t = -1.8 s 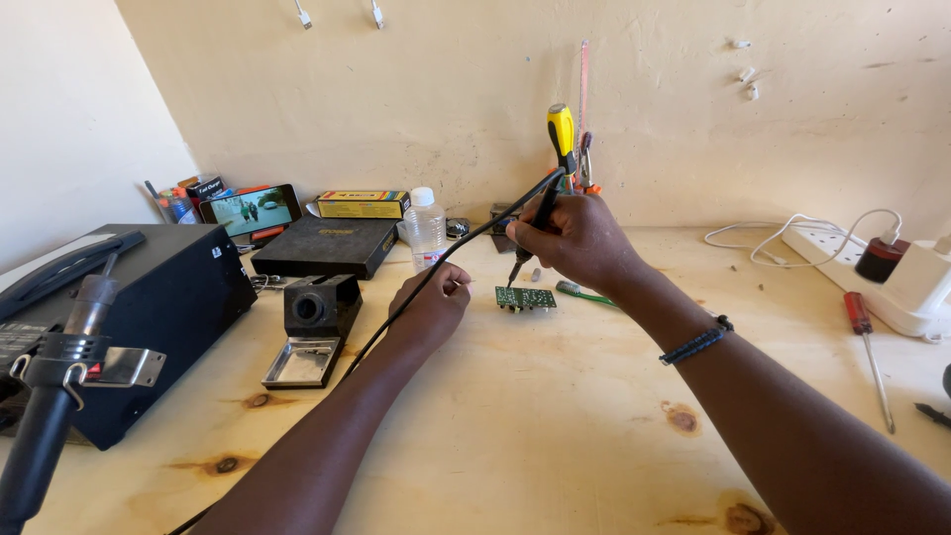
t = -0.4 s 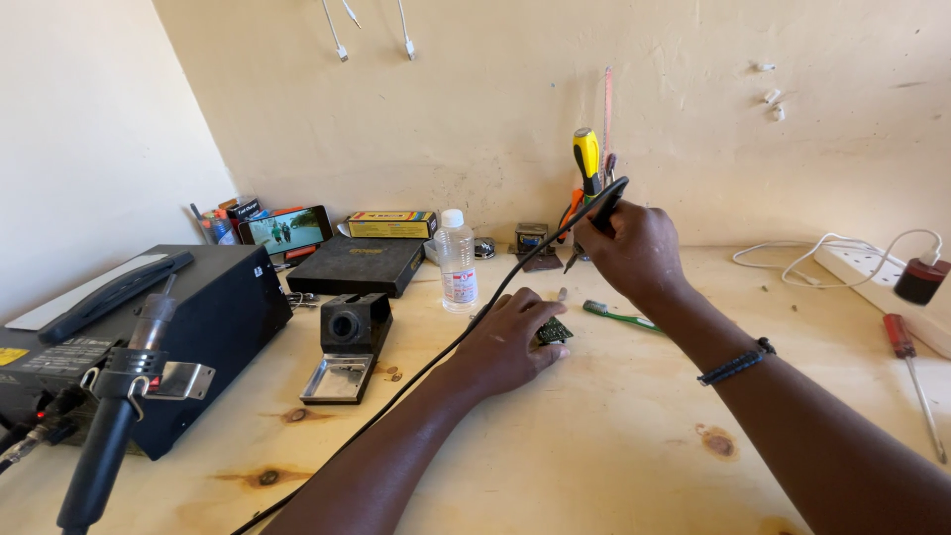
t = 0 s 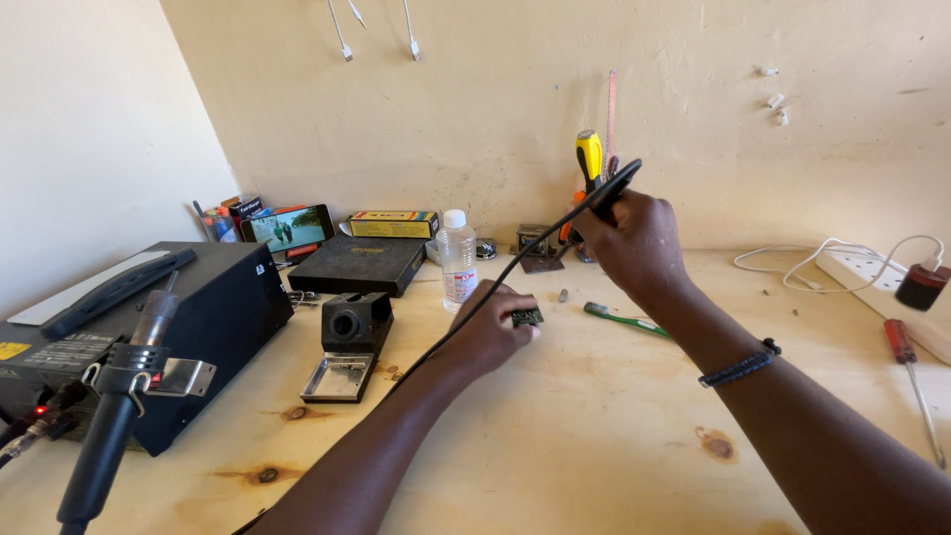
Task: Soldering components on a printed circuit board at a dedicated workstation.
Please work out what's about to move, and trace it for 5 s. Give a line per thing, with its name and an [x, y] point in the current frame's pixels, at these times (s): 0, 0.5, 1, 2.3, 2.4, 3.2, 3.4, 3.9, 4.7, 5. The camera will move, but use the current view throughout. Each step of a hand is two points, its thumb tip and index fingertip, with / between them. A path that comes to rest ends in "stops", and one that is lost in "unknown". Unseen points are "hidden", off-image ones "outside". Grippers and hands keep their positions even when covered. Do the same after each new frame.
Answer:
black corded soldering iron: [594, 211] [589, 224] [591, 227] [587, 234] [587, 234] [582, 239] [585, 239] [593, 228] [594, 230] [598, 210]
small green circuit board: [526, 317] [514, 292] [513, 291] [516, 291] [515, 292] [513, 290] [512, 291] [509, 289] [515, 286] [523, 282]
left hand: [529, 329]/[537, 304] [523, 323]/[517, 284] [525, 323]/[518, 283] [530, 324]/[520, 282] [530, 323]/[520, 281] [528, 325]/[517, 285] [530, 325]/[518, 283] [520, 323]/[518, 284] [514, 319]/[523, 285] [526, 312]/[530, 276]
right hand: [578, 206]/[589, 241] [566, 228]/[558, 236] [569, 228]/[560, 235] [567, 237]/[557, 241] [567, 233]/[557, 239] [567, 231]/[557, 232] [568, 233]/[559, 235] [576, 220]/[570, 227] [583, 219]/[576, 224] [571, 212]/[569, 206]

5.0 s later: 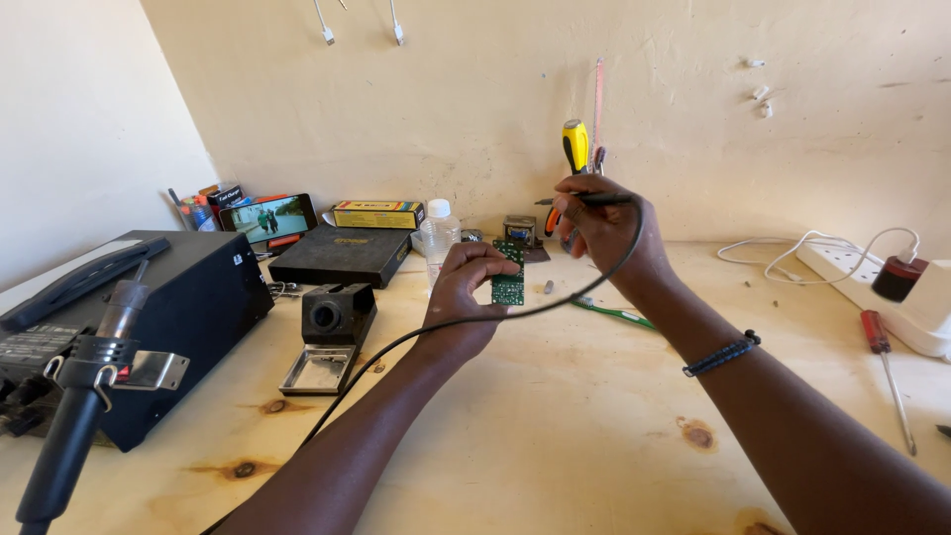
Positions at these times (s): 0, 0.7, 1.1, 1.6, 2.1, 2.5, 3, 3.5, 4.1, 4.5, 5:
black corded soldering iron: [584, 199] [567, 222] [567, 221] [569, 222] [569, 235] [563, 229] [561, 230] [500, 215] [346, 218] [491, 190] [556, 220]
small green circuit board: [508, 272] [523, 272] [523, 272] [526, 274] [525, 271] [514, 275] [511, 281] [518, 315] [521, 320] [523, 323] [541, 339]
left hand: [511, 302]/[516, 266] [526, 304]/[534, 271] [526, 301]/[536, 274] [527, 301]/[535, 275] [519, 272]/[515, 260] [488, 264]/[500, 262] [482, 264]/[495, 268] [509, 290]/[518, 300] [511, 327]/[521, 332] [514, 293]/[516, 303] [521, 284]/[507, 280]
right hand: [557, 200]/[555, 195] [541, 247]/[535, 221] [541, 248]/[539, 222] [541, 248]/[538, 225] [539, 256]/[535, 243] [539, 270]/[533, 230] [534, 263]/[532, 232] [479, 202]/[482, 210] [336, 221]/[335, 204] [478, 194]/[482, 182] [555, 232]/[542, 228]

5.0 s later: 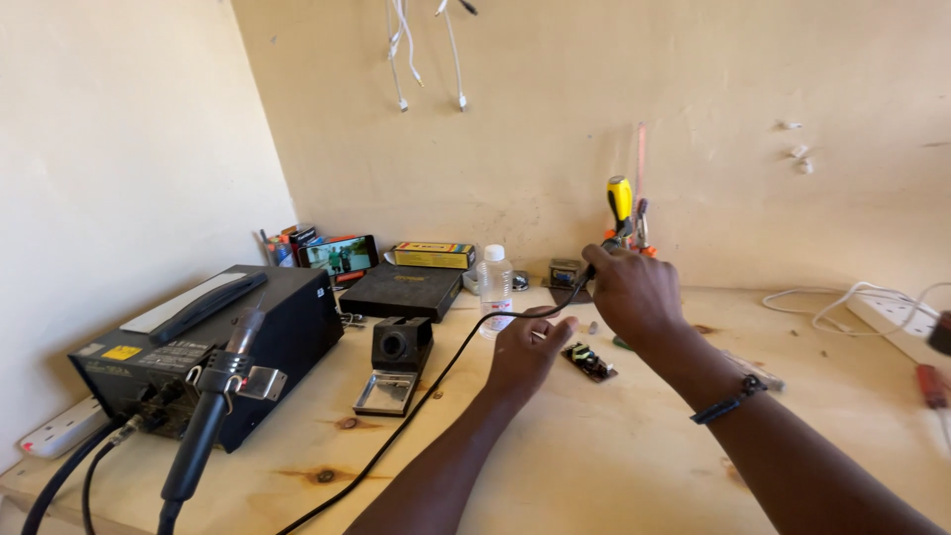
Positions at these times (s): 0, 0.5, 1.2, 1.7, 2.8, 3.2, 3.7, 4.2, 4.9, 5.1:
black corded soldering iron: [605, 262] [595, 292] [607, 310] [555, 292] [565, 257] [436, 304] [388, 331] [382, 331] [388, 353] [385, 352]
left hand: [573, 318]/[559, 314] [582, 291]/[590, 277] [610, 317]/[610, 296] [540, 298]/[543, 289] [556, 304]/[562, 299] [585, 336]/[590, 328] [587, 334]/[591, 324] [584, 333]/[588, 322] [580, 334]/[586, 323] [576, 327]/[581, 316]
right hand: [604, 272]/[591, 268] [606, 307]/[601, 288] [486, 342]/[484, 330] [416, 398]/[396, 415] [550, 259]/[553, 246] [432, 309]/[408, 296] [378, 335]/[362, 327] [375, 330]/[360, 323] [410, 348]/[388, 341] [509, 300]/[497, 288]

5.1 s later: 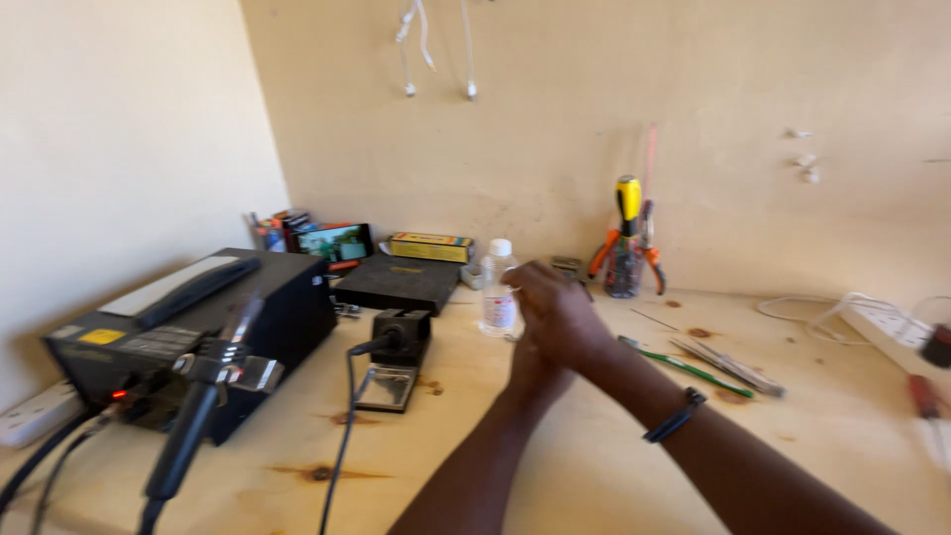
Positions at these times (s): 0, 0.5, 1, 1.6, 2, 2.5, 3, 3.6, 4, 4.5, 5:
small green circuit board: [597, 365] [593, 361] [609, 342] [620, 327] [625, 327] [624, 334] [618, 325] [602, 350] [601, 349] [599, 346] [600, 335]
green toothbrush: [687, 369] [687, 369] [687, 369] hidden hidden hidden hidden [690, 353] [687, 332] [652, 349] [657, 343]
left hand: [576, 323]/[581, 312] [576, 343]/[584, 339] [587, 344]/[583, 319] [588, 330]/[585, 302] [591, 330]/[589, 302] [590, 332]/[591, 312] [592, 320]/[595, 298] [597, 373]/[596, 322] [593, 374]/[594, 326] [602, 364]/[594, 328] [591, 352]/[592, 318]
right hand: [513, 293]/[502, 280] [591, 376]/[599, 359] [607, 365]/[626, 318] [641, 346]/[640, 317] [648, 344]/[644, 317] [648, 345]/[643, 321] [638, 331]/[635, 317] [667, 357]/[663, 353] [658, 341]/[652, 327] [620, 351]/[629, 352] [616, 352]/[622, 351]

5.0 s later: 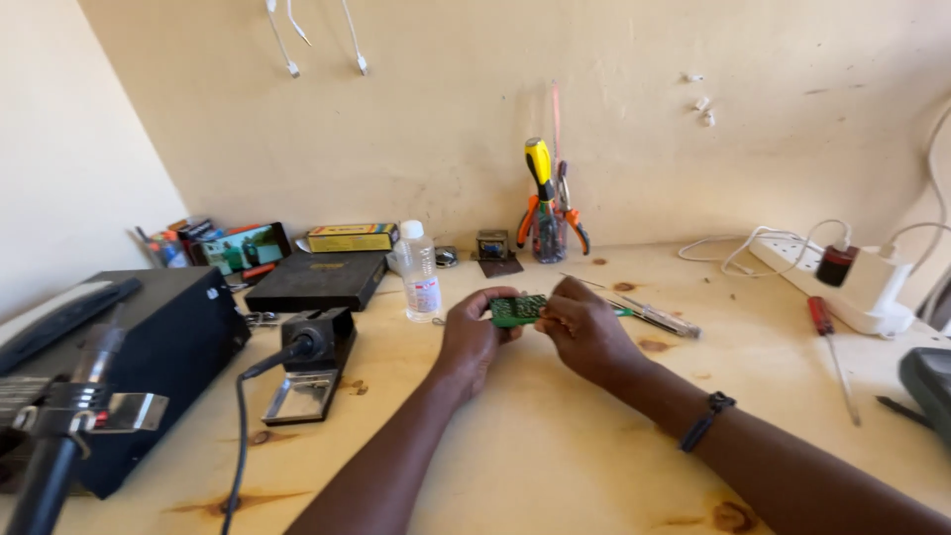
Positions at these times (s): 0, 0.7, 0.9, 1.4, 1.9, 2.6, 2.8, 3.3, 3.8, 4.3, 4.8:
black corded soldering iron: [290, 352] [290, 352] [290, 352] [290, 352] [290, 352] [290, 352] [290, 352] [290, 352] [284, 360] [437, 216] [546, 216]
small green circuit board: [519, 311] [517, 302] [520, 298] [520, 295] [521, 296] [509, 293] [508, 290] [514, 318] [529, 324] [518, 320] [508, 316]
green toothbrush: [562, 314] [580, 308] [607, 284] [604, 293] [605, 294] [567, 309] [585, 288] [622, 317] stops
left hand: [517, 327]/[514, 293] [516, 326]/[509, 286] [521, 325]/[513, 278] [524, 319]/[515, 273] [524, 320]/[516, 274] [511, 317]/[502, 273] [508, 316]/[500, 271] [533, 339]/[525, 298] [524, 337]/[522, 297] [519, 326]/[514, 290] [496, 323]/[500, 295]
right hand: [541, 324]/[547, 322] [557, 310]/[564, 315] [600, 283]/[607, 292] [593, 289]/[599, 296] [597, 284]/[598, 293] [553, 309]/[551, 310] [572, 289]/[578, 286] [529, 291]/[523, 288] [281, 385]/[259, 367] [405, 213]/[424, 212] [548, 169]/[548, 187]

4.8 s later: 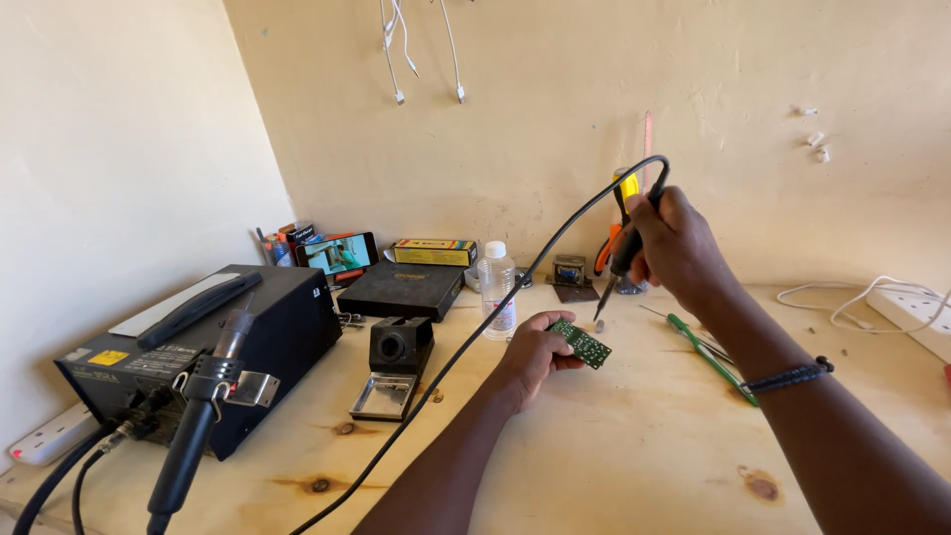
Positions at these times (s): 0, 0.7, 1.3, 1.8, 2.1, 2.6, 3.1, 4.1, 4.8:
black corded soldering iron: [629, 248] [623, 260] [618, 264] [613, 270] stops
left hand: [567, 349]/[572, 321] [577, 366]/[581, 332] [573, 369]/[581, 332] [573, 370]/[580, 335] [574, 371]/[581, 335] [575, 369]/[582, 333] [575, 364]/[577, 332] stops
right hand: [636, 203]/[633, 219] [611, 234]/[613, 240] [604, 242]/[603, 243] [596, 265]/[597, 249] [599, 271]/[596, 253] stops

